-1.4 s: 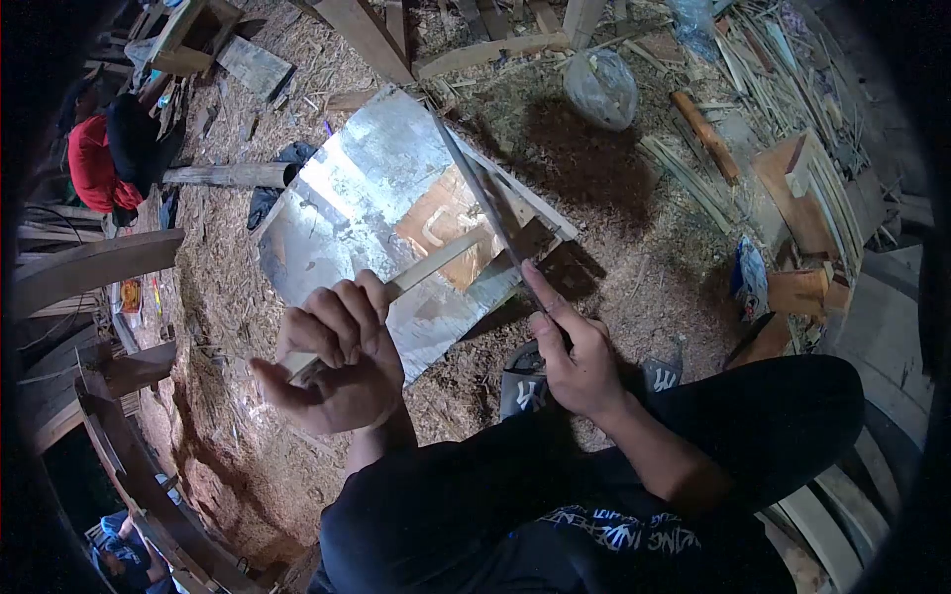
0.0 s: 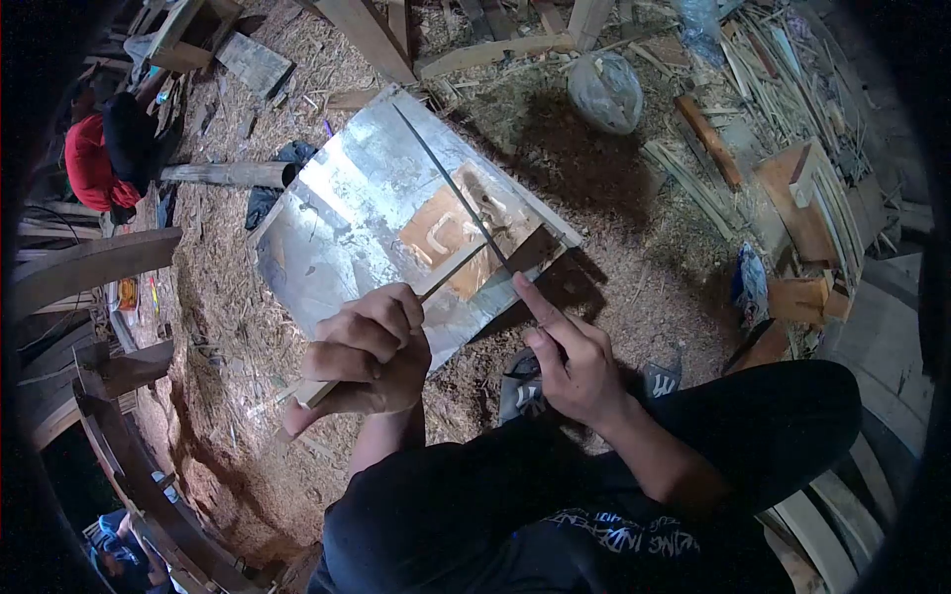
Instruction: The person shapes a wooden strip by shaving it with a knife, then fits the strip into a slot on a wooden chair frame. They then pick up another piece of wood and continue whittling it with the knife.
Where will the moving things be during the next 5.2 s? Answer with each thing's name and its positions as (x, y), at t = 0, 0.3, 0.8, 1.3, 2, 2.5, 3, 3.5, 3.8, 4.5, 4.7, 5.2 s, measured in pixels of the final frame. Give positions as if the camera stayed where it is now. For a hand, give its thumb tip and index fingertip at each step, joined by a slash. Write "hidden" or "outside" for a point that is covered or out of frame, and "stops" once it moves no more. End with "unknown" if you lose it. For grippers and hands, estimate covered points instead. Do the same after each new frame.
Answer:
long-bladed knife: (474, 217) (487, 214) (465, 229) (457, 232) (474, 218) (455, 231) (464, 220) (464, 227) (484, 219) (498, 222) (493, 221) (493, 209)
left hand: (283, 434)/(369, 369) (271, 427)/(359, 367) (263, 416)/(348, 358) (261, 411)/(348, 357) (269, 420)/(359, 380) (272, 422)/(361, 381) (275, 428)/(365, 383) (273, 425)/(364, 385) (274, 425)/(367, 383) (270, 439)/(368, 384) (264, 439)/(358, 378) (251, 411)/(349, 367)

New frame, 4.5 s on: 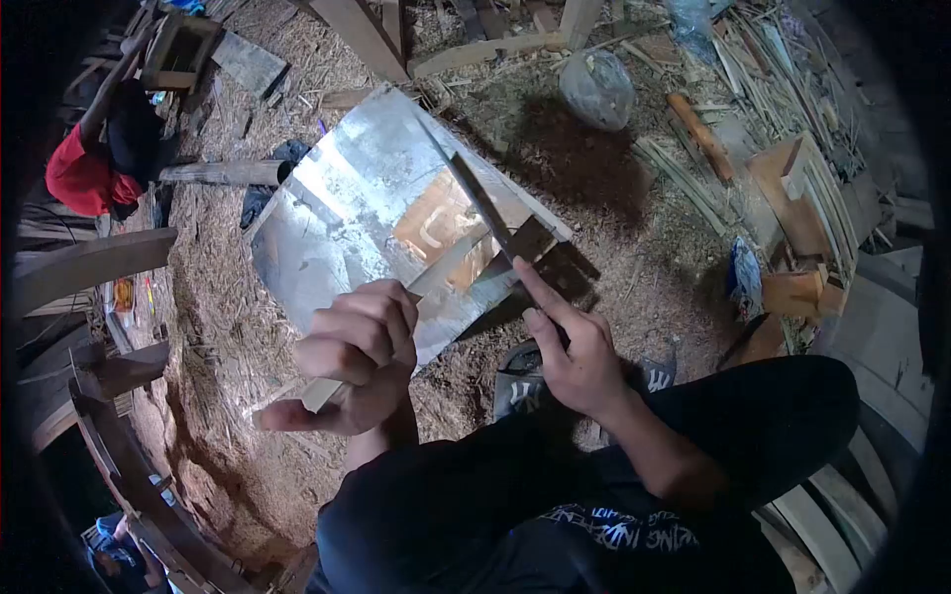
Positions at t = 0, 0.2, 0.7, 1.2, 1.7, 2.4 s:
thin wooden strip: (416, 291) (411, 292) (404, 284) (406, 282) (407, 281) (390, 273)
long-bladed knife: (487, 214) (482, 211) (481, 200) (464, 207) (485, 209) (491, 208)
left hand: (258, 425)/(357, 372) (253, 426)/(348, 366) (241, 398)/(338, 355) (241, 388)/(340, 353) (239, 391)/(344, 354) (230, 335)/(320, 332)

